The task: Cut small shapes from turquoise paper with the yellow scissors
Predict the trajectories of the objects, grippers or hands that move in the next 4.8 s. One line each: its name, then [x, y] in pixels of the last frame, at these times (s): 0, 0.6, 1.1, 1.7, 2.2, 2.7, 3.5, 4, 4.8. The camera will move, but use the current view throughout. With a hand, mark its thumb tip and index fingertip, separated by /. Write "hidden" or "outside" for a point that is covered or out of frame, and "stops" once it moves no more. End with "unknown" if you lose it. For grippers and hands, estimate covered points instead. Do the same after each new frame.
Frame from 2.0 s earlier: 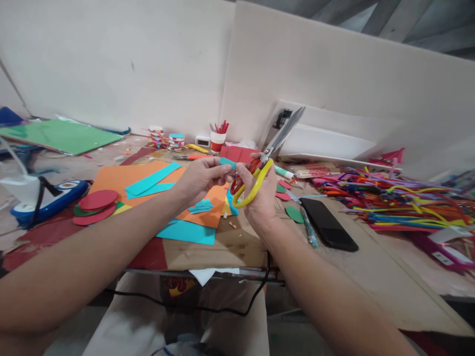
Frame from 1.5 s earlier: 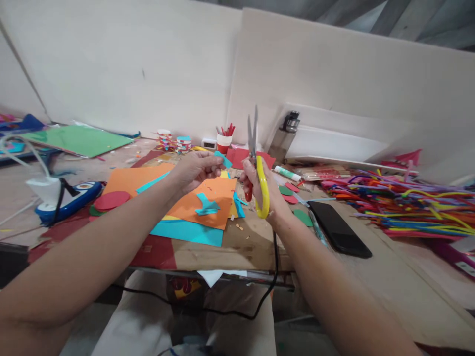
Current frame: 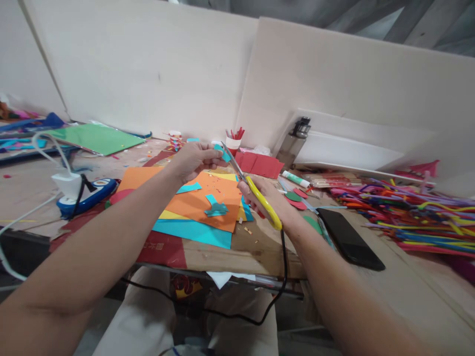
yellow and red handled scissors: [249, 183] [248, 184] [246, 184] [273, 165] [259, 171] [266, 167] [260, 177] [249, 196] [258, 192]
small turquoise paper shape: [222, 152] [222, 153] [222, 153] [243, 169] [241, 183] [239, 170] [233, 166] [214, 193] [210, 196]
left hand: [226, 153]/[221, 156] [226, 154]/[222, 157] [224, 153]/[220, 156] [247, 170]/[240, 175] [240, 180]/[238, 181] [241, 172]/[237, 173] [234, 171]/[227, 172] [212, 196]/[210, 195] [203, 205]/[204, 204]
right hand: [238, 186]/[244, 195] [238, 184]/[243, 195] [234, 185]/[243, 196] [250, 172]/[260, 162] [243, 186]/[248, 168] [251, 169]/[252, 166] [246, 173]/[250, 175] [248, 201]/[252, 194] [219, 208]/[220, 204]

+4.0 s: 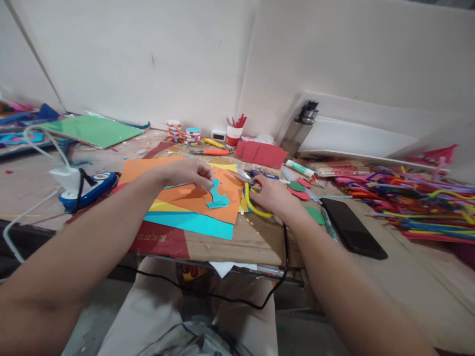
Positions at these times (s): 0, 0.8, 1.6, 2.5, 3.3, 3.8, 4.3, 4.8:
yellow and red handled scissors: [251, 188] [261, 184] stops
small turquoise paper shape: [215, 185] [211, 188] [204, 185] [211, 173] [222, 176] [225, 176] [236, 176] [234, 173]
turquoise paper scrap: [216, 196] [215, 195] [214, 186] [236, 163] [236, 167] [232, 156] [243, 156] [239, 155]
left hand: [213, 188]/[211, 188] [204, 198]/[205, 197] [207, 178]/[209, 179] [216, 167]/[213, 164] [230, 170]/[224, 176] [232, 172]/[221, 163] [239, 174]/[234, 184] [238, 174]/[233, 183]
right hand: [250, 192]/[254, 185] [221, 200]/[222, 196] [225, 199]/[223, 195] [241, 175]/[232, 174] [249, 168]/[238, 169] [232, 168]/[232, 168] [238, 166]/[240, 172] [239, 162]/[241, 175]

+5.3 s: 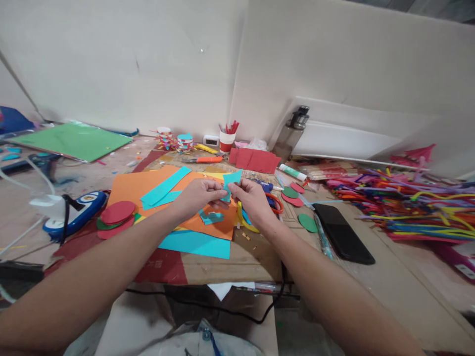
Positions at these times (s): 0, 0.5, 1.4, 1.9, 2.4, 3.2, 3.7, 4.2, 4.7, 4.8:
yellow and red handled scissors: [255, 205] [255, 205] [246, 201] [244, 201] [247, 194] [234, 189] [227, 188] [225, 188] stops
small turquoise paper shape: [226, 191] [228, 192] [218, 187] [210, 177] [208, 174] [206, 172] stops
turquoise paper scrap: [232, 181] [233, 184] [223, 177] [212, 166] [210, 163] [208, 160] stops
left hand: [231, 192]/[226, 198] [231, 195]/[226, 201] [223, 180]/[220, 189] [212, 170]/[213, 175] [211, 168]/[208, 175] [211, 165]/[207, 174] stops
right hand: [228, 184]/[232, 192] [232, 179]/[235, 188] [242, 178]/[242, 185] [250, 199]/[252, 192] [249, 199]/[249, 185] [227, 195]/[230, 194] [219, 195]/[224, 195] stops

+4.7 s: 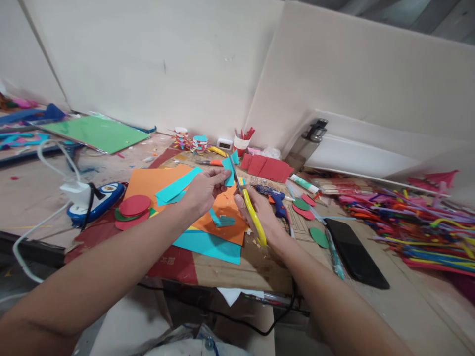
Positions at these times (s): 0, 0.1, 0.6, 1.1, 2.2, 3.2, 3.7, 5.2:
yellow and red handled scissors: [244, 194] [244, 194] [245, 194] [246, 194] [249, 201] [252, 201] [252, 201] [264, 183]
small turquoise paper shape: [229, 174] [228, 174] [229, 175] [227, 175] [222, 178] [216, 174] [216, 170] [244, 200]
turquoise paper scrap: [231, 162] [231, 162] [231, 163] [231, 164] [230, 172] [222, 172] [219, 171] [244, 200]
left hand: [233, 171]/[228, 176] [233, 171]/[227, 176] [233, 170]/[227, 176] [235, 171]/[228, 175] [228, 178]/[224, 179] [220, 172]/[216, 172] [219, 168]/[213, 169] [247, 203]/[235, 204]
right hand: [233, 201]/[238, 203] [232, 200]/[239, 203] [232, 200]/[239, 203] [234, 200]/[241, 204] [238, 204]/[246, 211] [241, 205]/[251, 214] [240, 206]/[255, 215] [250, 195]/[252, 183]

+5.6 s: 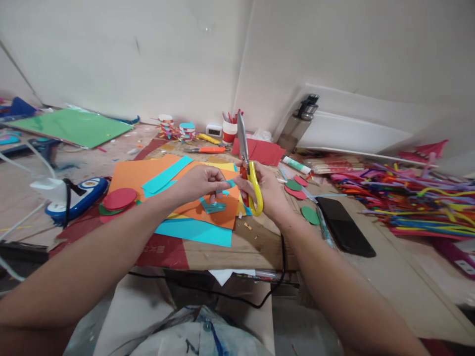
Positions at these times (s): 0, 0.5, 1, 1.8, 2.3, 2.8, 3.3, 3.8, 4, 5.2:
yellow and red handled scissors: [248, 166] [255, 163] [251, 164] [255, 166] [258, 168] [249, 167] [254, 163] [252, 164] [252, 164] [234, 180]
small turquoise paper shape: [231, 184] [231, 179] [231, 182] [230, 168] [234, 165] [217, 157] [224, 162] [228, 167] [229, 167] [210, 151]
turquoise paper scrap: [232, 184] [232, 179] [232, 182] [230, 168] [234, 164] [217, 155] [224, 161] [228, 166] [229, 166] [210, 150]
left hand: [236, 185]/[223, 189] [234, 180]/[225, 189] [236, 183]/[225, 189] [234, 174]/[229, 177] [237, 173]/[234, 175] [223, 160]/[215, 167] [227, 166]/[223, 172] [233, 172]/[227, 178] [233, 172]/[227, 178] [211, 154]/[210, 156]
right hand: [233, 178]/[237, 168] [238, 173]/[243, 163] [234, 179]/[240, 164] [239, 171]/[244, 161] [238, 170]/[247, 163] [237, 169]/[240, 164] [237, 171]/[242, 162] [235, 172]/[241, 162] [235, 171]/[241, 162] [222, 187]/[226, 189]

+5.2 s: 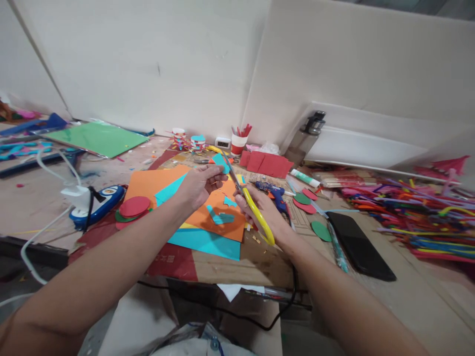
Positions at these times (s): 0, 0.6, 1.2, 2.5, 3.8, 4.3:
yellow and red handled scissors: [244, 193] [244, 193] [245, 194] [243, 196] [249, 192] [252, 182]
small turquoise paper shape: [221, 164] [221, 164] [221, 164] [222, 166] [225, 172] [239, 202]
turquoise paper scrap: [221, 163] [221, 163] [221, 163] [222, 165] [225, 171] [239, 202]
left hand: [222, 167]/[221, 169] [222, 168]/[221, 170] [222, 168]/[221, 171] [224, 169]/[221, 173] [227, 174]/[223, 178] [238, 209]/[236, 210]
right hand: [233, 200]/[236, 201] [232, 201]/[237, 202] [232, 202]/[237, 204] [233, 202]/[237, 205] [237, 194]/[242, 199] [240, 196]/[243, 179]

